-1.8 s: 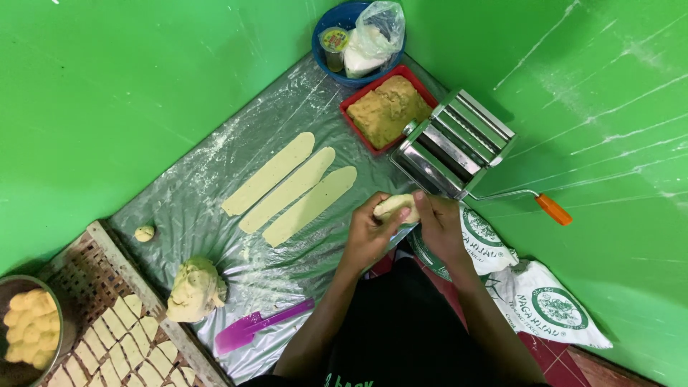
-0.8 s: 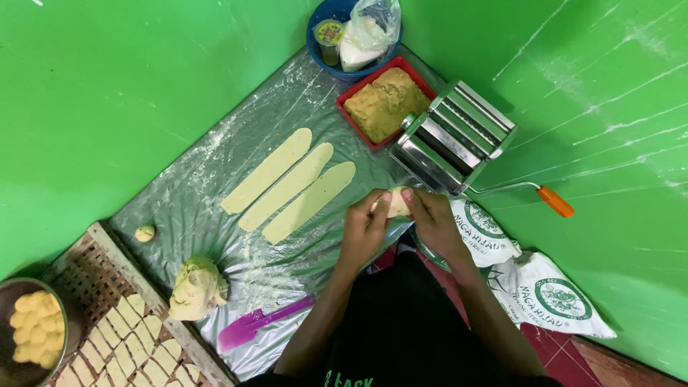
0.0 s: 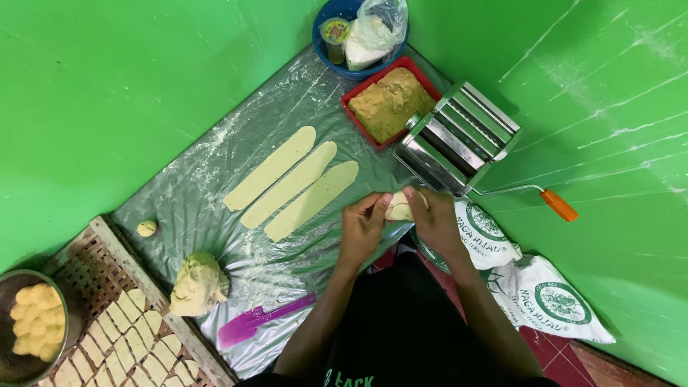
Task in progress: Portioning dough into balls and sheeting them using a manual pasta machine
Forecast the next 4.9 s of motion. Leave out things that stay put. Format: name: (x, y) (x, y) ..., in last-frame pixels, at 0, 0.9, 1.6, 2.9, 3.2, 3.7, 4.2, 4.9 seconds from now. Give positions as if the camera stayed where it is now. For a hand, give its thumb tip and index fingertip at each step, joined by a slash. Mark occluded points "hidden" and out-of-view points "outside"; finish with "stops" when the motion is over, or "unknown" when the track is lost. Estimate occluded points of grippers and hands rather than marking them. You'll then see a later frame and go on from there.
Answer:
pale dough piece: (400, 205) (407, 209) (406, 210) (468, 158) (467, 149) (465, 158) stops
pasta machine crank with orange grip: (541, 191) (541, 191) (541, 191) (541, 191) (541, 191) (541, 191) (537, 191) (479, 216)
left hand: (387, 196)/(396, 206) (391, 199)/(403, 221) (400, 206)/(404, 221) (455, 172)/(454, 150) (453, 160)/(457, 133) (460, 163)/(466, 153) stops
right hand: (409, 189)/(411, 216) (415, 191)/(418, 221) (410, 193)/(418, 221) (472, 154)/(481, 157) (466, 151)/(475, 148) (505, 187)/(526, 166) (537, 193)/(538, 184) (478, 221)/(477, 224)

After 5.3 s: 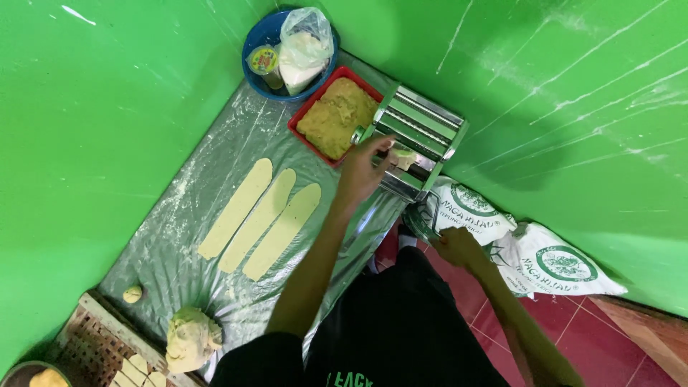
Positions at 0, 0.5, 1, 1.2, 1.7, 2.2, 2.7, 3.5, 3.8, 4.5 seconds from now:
pale dough piece: (403, 158) (401, 157) (403, 152) (401, 151) (397, 159) (396, 161) (395, 157) (388, 163) stops
pasta machine crank with orange grip: (433, 232) (443, 234) (484, 188) (484, 169) (448, 192) (434, 215) (440, 229) (471, 171) (456, 175) (429, 212)
left hand: (388, 161)/(388, 142) (372, 165)/(383, 161) (383, 164)/(391, 157) (383, 160)/(392, 156) (382, 154)/(390, 153) (382, 174)/(384, 172) (374, 182)/(380, 177) (380, 190)/(377, 186) (384, 185)/(379, 185) (385, 183)/(381, 184)
right hand: (431, 234)/(442, 242) (444, 249)/(461, 261) (488, 194)/(495, 203) (491, 173)/(497, 174) (452, 197)/(457, 204) (431, 228)/(442, 238) (438, 245)/(453, 254) (478, 175)/(482, 178) (460, 184)/(466, 190) (426, 224)/(437, 232)

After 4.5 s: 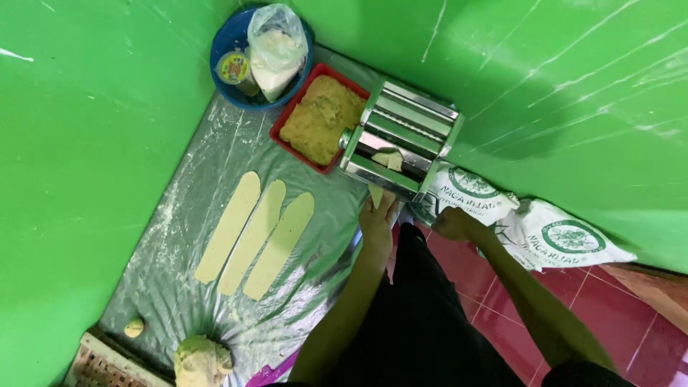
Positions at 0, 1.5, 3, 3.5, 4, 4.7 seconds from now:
pale dough piece: (386, 162) (382, 165) (380, 163) (378, 165) (367, 198) (360, 198)
pasta machine crank with orange grip: (435, 214) (475, 192) (430, 235) (448, 226) (468, 197) (449, 182)
left hand: (387, 191)/(382, 191) (378, 171)/(370, 164) (367, 163)/(367, 159) (368, 165)/(363, 162) (367, 197)/(368, 193) (373, 186)/(361, 198)
right hand: (433, 226)/(445, 232) (482, 190)/(482, 188) (423, 246)/(437, 254) (445, 242)/(464, 256) (472, 202)/(475, 196) (453, 183)/(454, 186)

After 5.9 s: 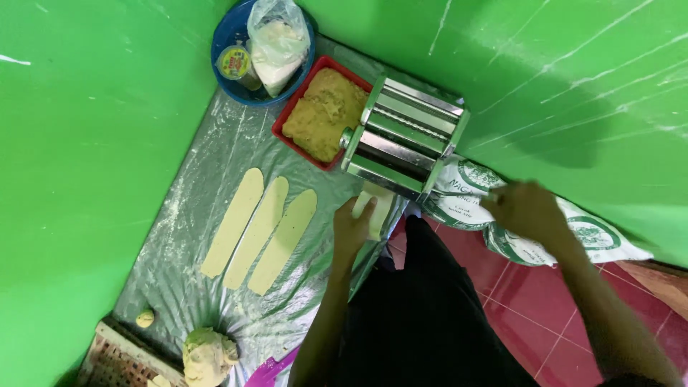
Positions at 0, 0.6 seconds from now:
pale dough piece: (374, 209) (371, 232)
pasta machine crank with orange grip: (480, 197) (476, 173)
left hand: (374, 202)/(370, 202) (368, 252)/(365, 216)
right hand: (482, 204)/(491, 214) (472, 187)/(486, 175)

